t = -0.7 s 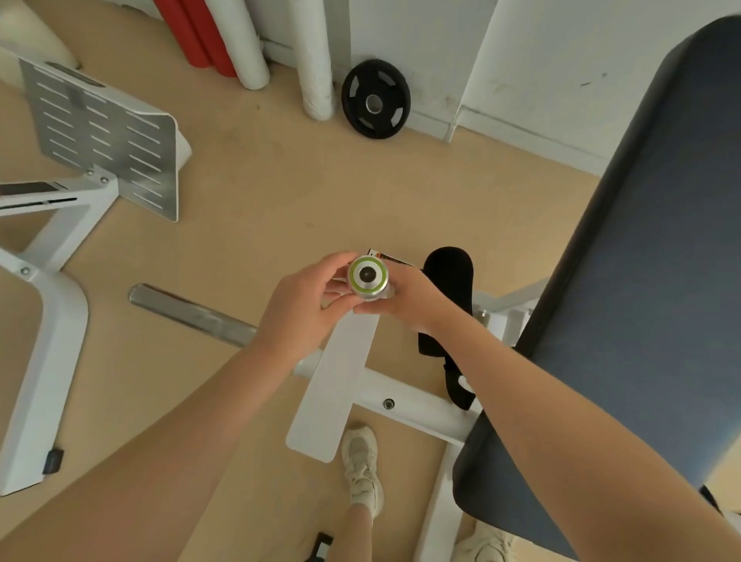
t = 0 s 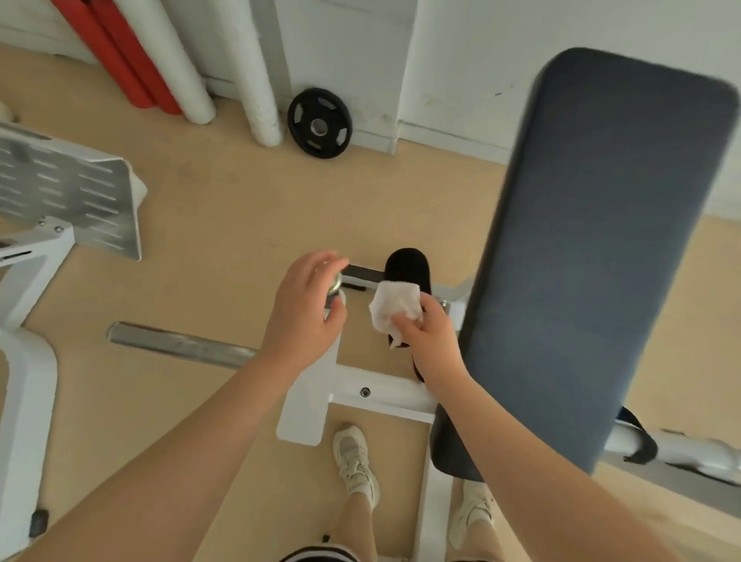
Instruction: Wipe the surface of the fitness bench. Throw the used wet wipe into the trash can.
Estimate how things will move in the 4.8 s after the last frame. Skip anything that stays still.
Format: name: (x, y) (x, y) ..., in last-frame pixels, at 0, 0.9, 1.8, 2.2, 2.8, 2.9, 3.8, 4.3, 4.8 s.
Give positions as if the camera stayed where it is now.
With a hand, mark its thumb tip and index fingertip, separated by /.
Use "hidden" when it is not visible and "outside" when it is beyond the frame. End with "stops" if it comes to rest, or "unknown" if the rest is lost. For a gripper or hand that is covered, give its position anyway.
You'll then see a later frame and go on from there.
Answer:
white wet wipe: (395, 306) outside outside outside outside outside outside outside outside
left hand: (334, 294)/(342, 264) outside outside outside outside outside outside outside outside
right hand: (393, 314)/(394, 305) outside outside outside outside outside outside outside outside

